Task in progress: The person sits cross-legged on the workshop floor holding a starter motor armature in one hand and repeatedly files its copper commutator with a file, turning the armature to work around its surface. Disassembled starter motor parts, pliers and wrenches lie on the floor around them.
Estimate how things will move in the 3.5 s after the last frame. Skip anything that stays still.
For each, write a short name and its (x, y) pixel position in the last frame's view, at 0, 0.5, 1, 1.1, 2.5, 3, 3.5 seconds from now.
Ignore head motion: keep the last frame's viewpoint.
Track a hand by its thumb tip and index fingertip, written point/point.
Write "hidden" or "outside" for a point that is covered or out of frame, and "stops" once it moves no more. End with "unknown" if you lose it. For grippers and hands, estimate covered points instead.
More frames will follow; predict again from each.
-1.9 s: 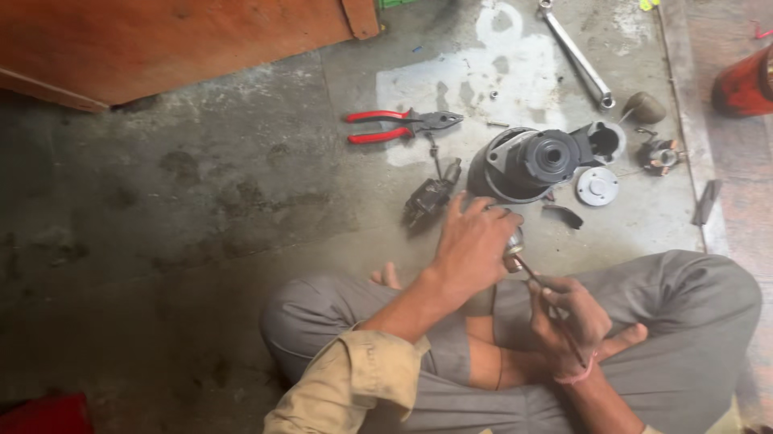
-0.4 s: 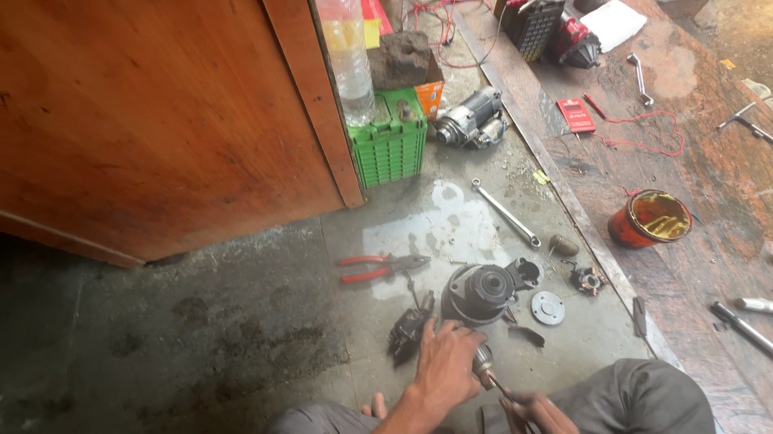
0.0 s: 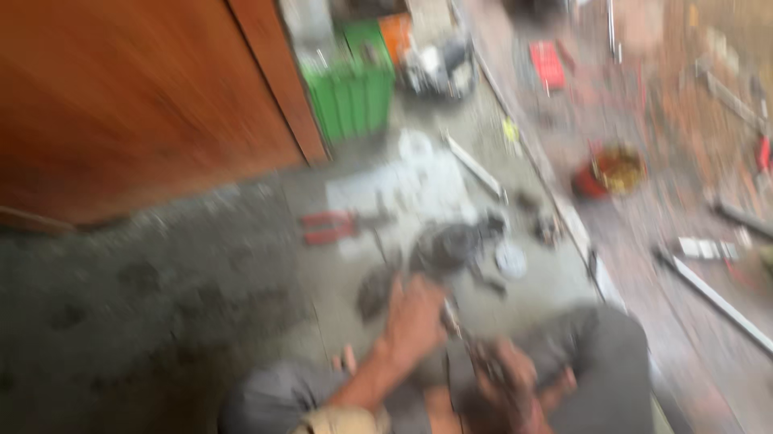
starter motor armature with copper commutator: (448, 315) (446, 309) (445, 308) (445, 307) (433, 302) (436, 306) (439, 309)
thin reddish file blade: (486, 368) (480, 353) (475, 350) (475, 349) hidden hidden hidden
left hand: (453, 328)/(448, 296) (445, 327)/(449, 293) (447, 325)/(448, 293) (447, 325)/(447, 293) (444, 303)/(443, 276) (440, 300)/(440, 271) (440, 328)/(443, 291)
right hand: (478, 357)/(493, 356) (470, 348)/(484, 359) (467, 337)/(478, 349) (466, 335)/(476, 346) unknown

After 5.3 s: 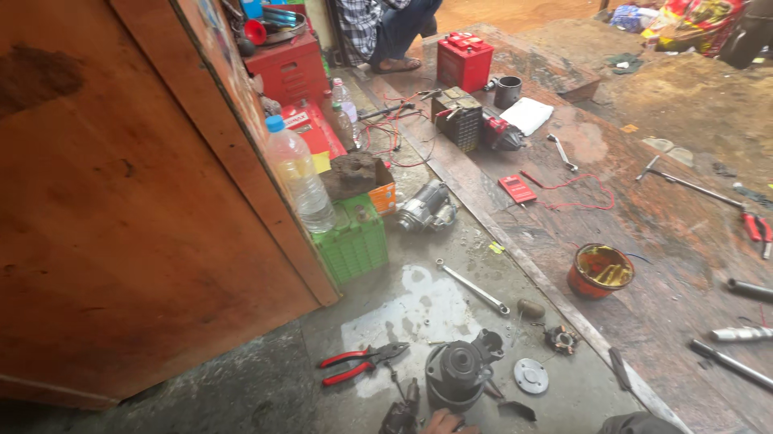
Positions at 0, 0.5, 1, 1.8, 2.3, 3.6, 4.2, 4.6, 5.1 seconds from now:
left hand: (489, 417)/(498, 406) outside/(511, 423) outside/(489, 422) outside outside outside/(477, 430) outside/(479, 433) outside/(478, 433) outside

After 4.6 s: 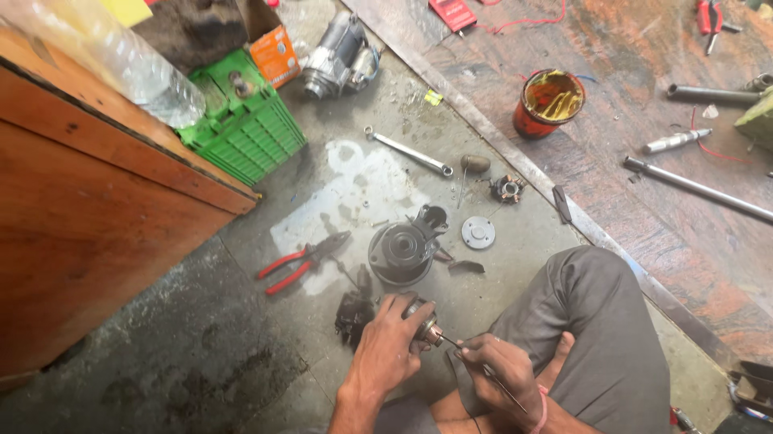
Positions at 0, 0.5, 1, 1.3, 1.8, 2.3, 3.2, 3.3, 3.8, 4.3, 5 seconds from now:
thin reddish file blade: (488, 373) (465, 351) (485, 361) (478, 356) (486, 364) (476, 349) (487, 358) (493, 362) (484, 357) (496, 365) (487, 367)
right hand: (462, 355)/(471, 353) (455, 345)/(466, 347) (456, 353)/(469, 352) (452, 348)/(468, 348) (454, 347)/(468, 354) (456, 340)/(475, 337) (461, 347)/(473, 346) (467, 351)/(477, 347) (460, 343)/(471, 345) (471, 352)/(479, 350) (460, 346)/(473, 350)

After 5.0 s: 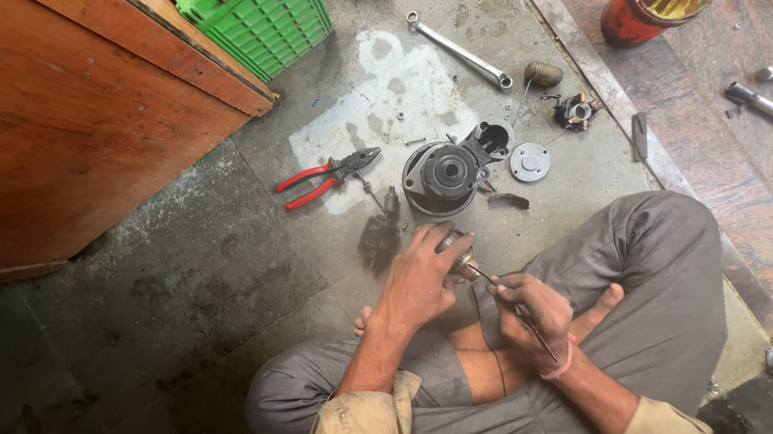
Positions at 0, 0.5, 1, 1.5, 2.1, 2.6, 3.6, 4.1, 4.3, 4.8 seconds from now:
thin reddish file blade: (521, 311) (518, 317) (515, 316) (514, 300) (520, 307) (517, 315) (521, 308) (525, 308) (519, 304) (518, 295)

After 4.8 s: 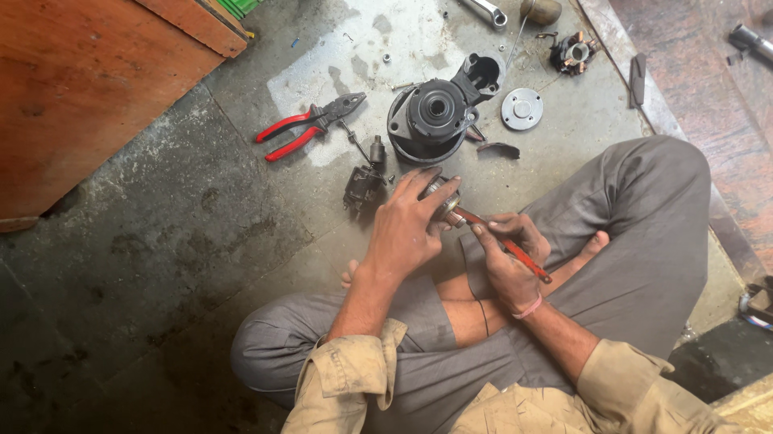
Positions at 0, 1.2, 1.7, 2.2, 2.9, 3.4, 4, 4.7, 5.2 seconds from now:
thin reddish file blade: (505, 244) (525, 243) (509, 246) (512, 256) (509, 251) (513, 257) (507, 257) stops
right hand: (477, 226)/(493, 231) (490, 232)/(515, 236) (479, 225)/(503, 237) (484, 233)/(508, 248) (480, 234)/(505, 242) (482, 234)/(506, 244) (478, 233)/(500, 242) (479, 232)/(504, 243) (476, 233)/(498, 242)

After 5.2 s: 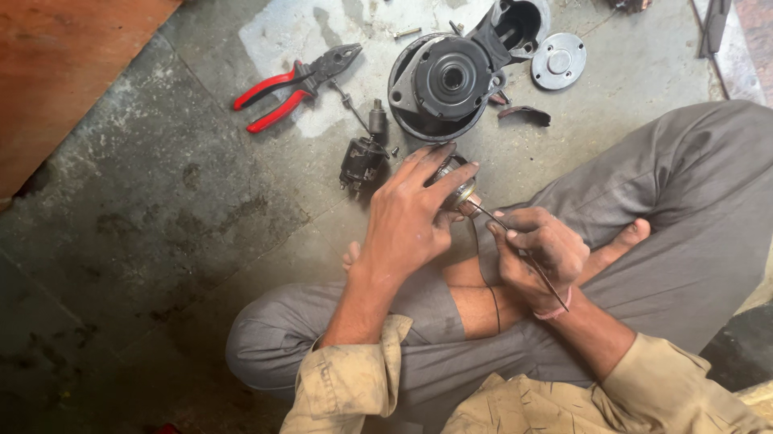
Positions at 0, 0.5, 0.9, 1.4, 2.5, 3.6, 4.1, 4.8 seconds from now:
thin reddish file blade: (522, 251) (554, 253) (554, 251) (552, 251) (531, 255) (533, 252) (527, 253) (526, 243)
right hand: (493, 223)/(519, 237) (515, 229)/(541, 239) (514, 229)/(541, 238) (511, 231)/(536, 242) (501, 227)/(528, 242) (498, 224)/(521, 232) (496, 224)/(514, 233) (490, 214)/(513, 227)

